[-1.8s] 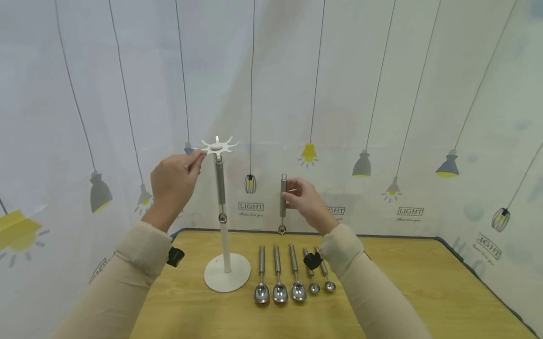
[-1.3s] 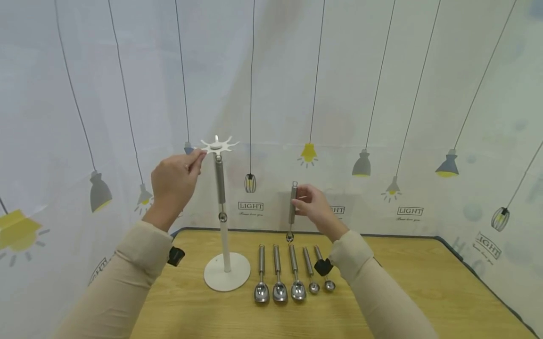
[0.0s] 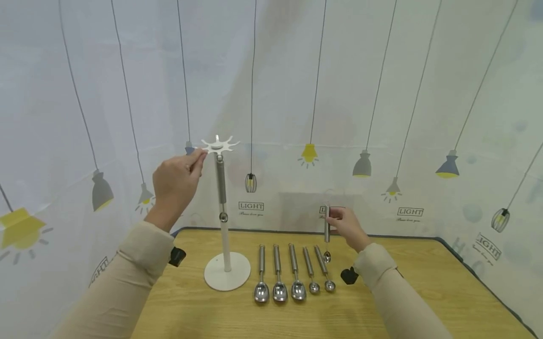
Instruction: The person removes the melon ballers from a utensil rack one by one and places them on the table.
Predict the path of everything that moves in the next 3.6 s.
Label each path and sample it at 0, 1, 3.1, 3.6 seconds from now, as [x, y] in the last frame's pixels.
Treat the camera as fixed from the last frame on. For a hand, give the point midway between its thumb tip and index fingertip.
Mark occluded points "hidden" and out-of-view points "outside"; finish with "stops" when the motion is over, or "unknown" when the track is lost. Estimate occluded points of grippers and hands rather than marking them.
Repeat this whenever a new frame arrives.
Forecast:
small steel melon baller: [327, 234] [336, 260] hidden hidden
right hand: [324, 212] [329, 237] unknown

